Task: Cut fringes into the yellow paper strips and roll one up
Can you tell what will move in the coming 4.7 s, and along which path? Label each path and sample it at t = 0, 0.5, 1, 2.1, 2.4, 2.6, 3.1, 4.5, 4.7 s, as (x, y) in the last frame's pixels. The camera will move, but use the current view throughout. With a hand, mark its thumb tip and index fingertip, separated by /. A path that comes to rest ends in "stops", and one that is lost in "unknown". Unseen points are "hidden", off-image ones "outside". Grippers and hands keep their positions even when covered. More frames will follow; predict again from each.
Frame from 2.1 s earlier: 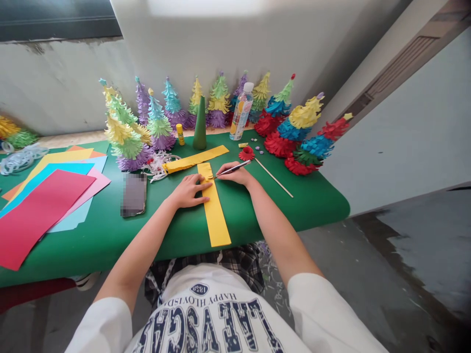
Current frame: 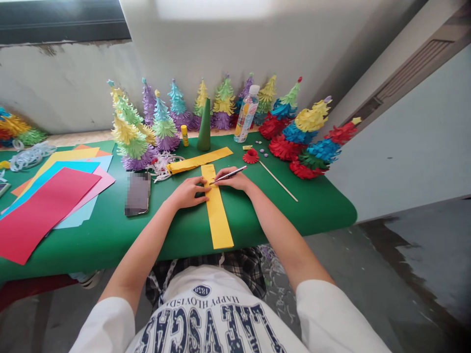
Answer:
pen-style craft knife: (229, 175) (229, 174) (229, 175) (232, 174) (236, 174) (237, 173) (240, 170) (233, 173) (230, 175)
right hand: (215, 185)/(215, 181) (215, 185)/(215, 181) (214, 185)/(215, 181) (217, 185)/(218, 181) (221, 184)/(222, 181) (222, 184)/(223, 181) (225, 180)/(227, 178) (216, 181)/(217, 178) (215, 184)/(216, 180)

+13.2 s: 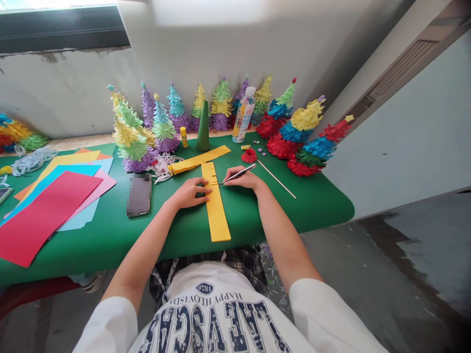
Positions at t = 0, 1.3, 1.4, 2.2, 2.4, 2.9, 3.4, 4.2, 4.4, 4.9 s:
yellow paper strip: (216, 201) (215, 201) (215, 201) (215, 202) (216, 201) (217, 201) (223, 195) (191, 161) stops
pen-style craft knife: (238, 174) (233, 175) (232, 175) (234, 174) (242, 167) (247, 163) (247, 165) (230, 176) (228, 177) (226, 179)
left hand: (208, 199)/(212, 191) (208, 198)/(214, 191) (208, 198)/(214, 191) (204, 203)/(214, 191) (209, 204)/(214, 191) (210, 212)/(216, 190) (210, 193)/(210, 195) (203, 175)/(205, 173) (206, 175)/(205, 173) (210, 177)/(204, 174)
right hand: (224, 185)/(226, 182) (218, 185)/(219, 182) (217, 185)/(218, 182) (218, 185)/(220, 181) (222, 173)/(225, 170) (229, 162)/(233, 162) (230, 162)/(232, 162) (211, 179)/(221, 171) (207, 179)/(219, 172) (207, 183)/(217, 174)

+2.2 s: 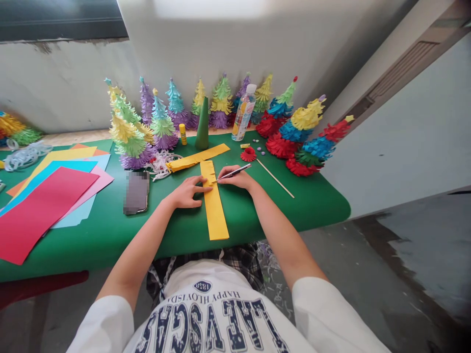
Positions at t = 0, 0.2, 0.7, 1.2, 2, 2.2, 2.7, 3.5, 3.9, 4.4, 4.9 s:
yellow paper strip: (213, 200) (214, 199) (216, 200) (222, 193) (190, 158) (190, 158) (187, 158) (186, 158) (184, 159) (185, 160) (207, 196)
pen-style craft knife: (233, 173) (241, 166) (246, 162) (246, 163) (229, 175) (227, 176) (225, 177) (228, 176) (227, 177) (227, 178) (240, 168)
left hand: (202, 202)/(213, 189) (207, 202)/(213, 189) (208, 210)/(215, 188) (208, 191)/(209, 193) (202, 173)/(204, 171) (204, 173)/(204, 171) (209, 175)/(203, 172) (210, 176)/(203, 173) (208, 174)/(202, 171) (207, 175)/(203, 171) (207, 193)/(214, 190)
right hand: (217, 183)/(219, 179) (221, 171)/(224, 169) (229, 160)/(233, 160) (229, 160)/(232, 161) (210, 177)/(220, 169) (206, 177)/(218, 170) (206, 181)/(216, 172) (206, 182)/(216, 174) (206, 182)/(215, 174) (208, 181)/(216, 173) (220, 162)/(226, 165)

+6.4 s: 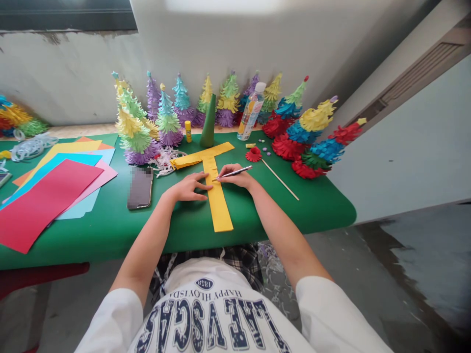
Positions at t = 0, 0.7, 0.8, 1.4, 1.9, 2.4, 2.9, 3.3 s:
left hand: (206, 199)/(212, 188) (212, 189)/(211, 180) (214, 190)/(211, 178) (215, 190)/(213, 176) (215, 190)/(213, 176) (213, 192)/(214, 186) stops

